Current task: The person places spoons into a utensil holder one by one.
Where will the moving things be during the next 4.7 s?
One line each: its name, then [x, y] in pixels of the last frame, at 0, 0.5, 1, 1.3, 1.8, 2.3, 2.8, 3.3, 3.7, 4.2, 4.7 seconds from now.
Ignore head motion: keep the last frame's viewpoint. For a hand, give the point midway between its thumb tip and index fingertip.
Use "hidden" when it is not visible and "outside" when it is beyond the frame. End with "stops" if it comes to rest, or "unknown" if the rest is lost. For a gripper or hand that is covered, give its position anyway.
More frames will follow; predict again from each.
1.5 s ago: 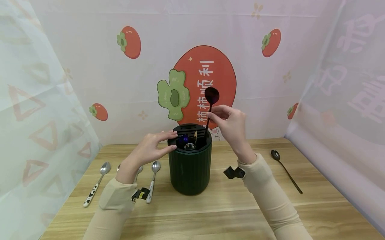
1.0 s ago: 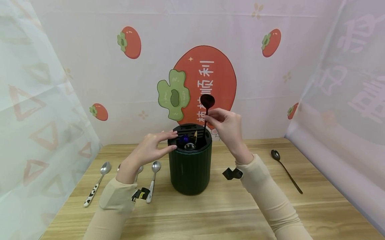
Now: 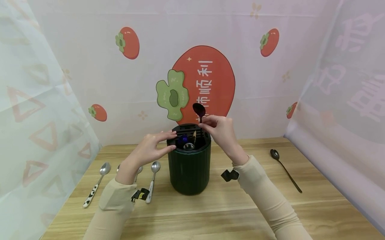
right hand: [200, 124] [199, 127] [200, 131] [209, 129] [222, 130] [233, 135] [243, 141] [253, 146] [259, 149] [269, 152] [278, 157]

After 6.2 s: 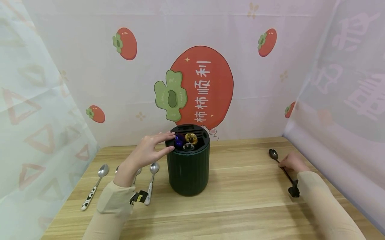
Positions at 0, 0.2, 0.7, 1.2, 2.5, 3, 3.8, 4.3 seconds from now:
black long-handled spoon: [285, 171] [285, 172] [283, 171] [280, 170] [275, 164] [273, 160] [266, 154] [261, 151]
right hand: [283, 168] [283, 168] [281, 168] [280, 168] [275, 160] [272, 156] [265, 149] [260, 147]

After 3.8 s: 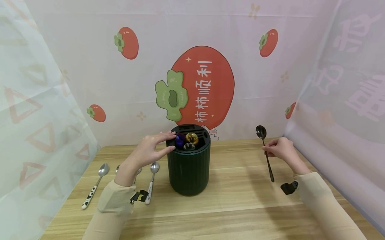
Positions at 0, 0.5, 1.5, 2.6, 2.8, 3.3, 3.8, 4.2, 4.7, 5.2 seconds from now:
black long-handled spoon: [266, 154] [262, 152] [250, 147] [237, 142] [235, 140] [229, 136] [226, 130] [223, 125] [221, 119] [217, 112]
right hand: [266, 149] [261, 147] [250, 143] [237, 138] [235, 137] [229, 133] [225, 127] [222, 122] [219, 116] [216, 111]

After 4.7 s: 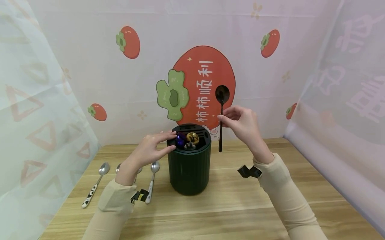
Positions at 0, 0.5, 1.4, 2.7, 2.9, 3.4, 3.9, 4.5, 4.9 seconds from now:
black long-handled spoon: [221, 119] [218, 112] [205, 110] [203, 120] [203, 122] [202, 124] [201, 125] [201, 127] hidden
right hand: [220, 116] [217, 111] [204, 108] [202, 120] [202, 122] [202, 125] [201, 128] [201, 130] [205, 134]

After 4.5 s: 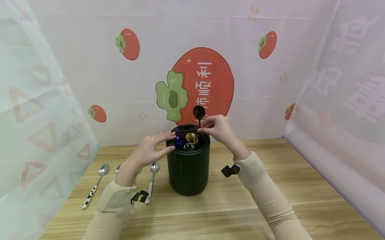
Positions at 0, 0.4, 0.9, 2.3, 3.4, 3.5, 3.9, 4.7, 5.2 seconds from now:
right hand: [200, 130] [204, 133] [209, 135] [199, 144] stops

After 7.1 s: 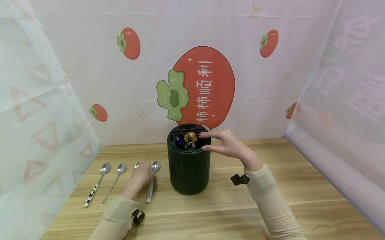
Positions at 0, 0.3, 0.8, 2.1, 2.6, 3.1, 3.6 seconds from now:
silver spoon with white handle: [152, 181] [152, 181] [151, 182] [152, 179] [154, 169] [153, 159] [153, 145]
left hand: [153, 179] [153, 179] [151, 179] [152, 176] [154, 166] [153, 154] [153, 142]

